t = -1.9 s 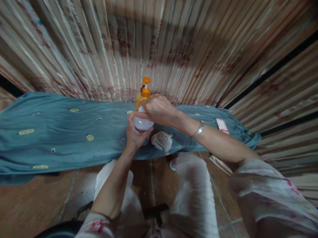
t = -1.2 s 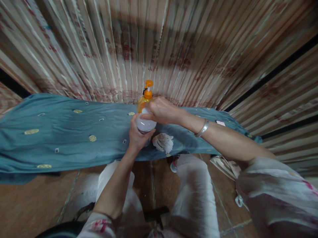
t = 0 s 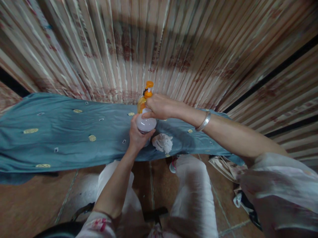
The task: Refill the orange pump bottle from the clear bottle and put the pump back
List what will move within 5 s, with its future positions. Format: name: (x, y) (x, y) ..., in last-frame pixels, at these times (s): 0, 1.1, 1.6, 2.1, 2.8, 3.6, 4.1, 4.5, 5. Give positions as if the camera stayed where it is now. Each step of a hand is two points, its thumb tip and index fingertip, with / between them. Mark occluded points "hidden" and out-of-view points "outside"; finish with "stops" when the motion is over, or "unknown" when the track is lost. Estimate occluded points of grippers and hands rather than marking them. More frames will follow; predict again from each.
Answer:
small white bottle cap: hidden hidden hidden hidden hidden (169, 125) (152, 151) (143, 150) (126, 146)
left hand: (155, 130)/(138, 115) (155, 129)/(138, 114) (155, 129)/(138, 114) (155, 129)/(138, 114) (154, 129)/(138, 114) (155, 130)/(136, 112) (143, 130)/(127, 115) (143, 153)/(137, 145) (129, 148)/(126, 143)
right hand: (142, 117)/(146, 110) (142, 115)/(147, 108) (144, 117)/(145, 110) (146, 118)/(144, 111) (141, 116)/(144, 109) (166, 131)/(164, 124) (148, 155)/(152, 147) (140, 154)/(143, 141) (137, 159)/(138, 144)

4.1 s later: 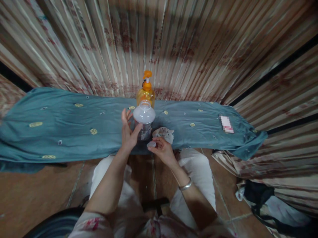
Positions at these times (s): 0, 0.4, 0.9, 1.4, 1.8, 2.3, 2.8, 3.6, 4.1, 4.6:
small white bottle cap: (152, 144) (142, 143) (125, 139) (124, 136) (126, 135) (126, 135) (126, 135) hidden hidden hidden
left hand: (142, 123)/(126, 108) (142, 146)/(137, 138) (130, 141)/(126, 137) (127, 138)/(124, 133) (130, 114)/(122, 107) (140, 105)/(135, 97) (143, 107)/(140, 99) (144, 107)/(139, 100) unknown
right hand: (147, 148)/(151, 141) (139, 147)/(142, 134) (136, 152)/(137, 137) (155, 142)/(155, 131) (156, 99)/(156, 95) (140, 89)/(147, 87) stops

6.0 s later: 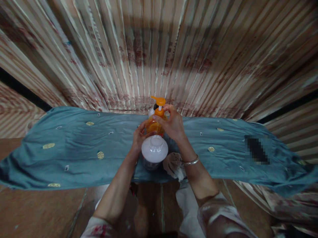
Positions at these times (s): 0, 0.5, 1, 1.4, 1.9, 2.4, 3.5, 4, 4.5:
orange pump head with tube: (160, 106) (160, 107) (160, 107) (161, 107) (160, 107) (161, 107) (173, 81) (183, 83) (239, 67)
right hand: (153, 115)/(160, 110) (152, 114)/(161, 110) (151, 114)/(161, 110) (150, 115)/(160, 107) (152, 115)/(160, 109) (152, 115)/(159, 109) (159, 92)/(166, 84) (168, 92)/(177, 84) (212, 85)/(224, 72)

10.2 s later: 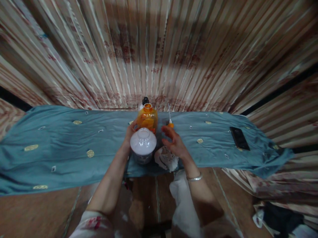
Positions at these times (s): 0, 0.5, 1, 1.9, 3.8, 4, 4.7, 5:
clear bottle of white liquid: (143, 145) (143, 145) (147, 144) (212, 159) (201, 147) (196, 148) stops
orange translucent bottle: (147, 118) (144, 118) (140, 117) (158, 141) hidden (166, 141) (168, 142) (168, 143)
right hand: (160, 140)/(161, 127) (132, 163)/(146, 136) (135, 158)/(146, 140) (193, 171)/(199, 161) (188, 161)/(199, 146) (187, 162)/(196, 144) (192, 160)/(200, 140) (191, 161)/(200, 142)

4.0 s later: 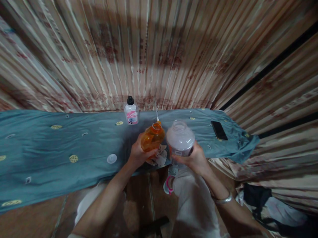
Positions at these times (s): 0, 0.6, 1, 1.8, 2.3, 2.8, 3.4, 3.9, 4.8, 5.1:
clear bottle of white liquid: (180, 141) (182, 140) (181, 141) (183, 138) (184, 138) (186, 137) (188, 135) (182, 136) stops
orange translucent bottle: (153, 138) (155, 138) stops
right hand: (171, 154)/(180, 138) (177, 152)/(184, 134) (176, 154)/(183, 136) (180, 151)/(185, 129) (185, 151)/(186, 129) (188, 150)/(189, 128) (179, 144)/(187, 134) (172, 143)/(182, 135) (173, 143)/(180, 137) (173, 143)/(181, 135)

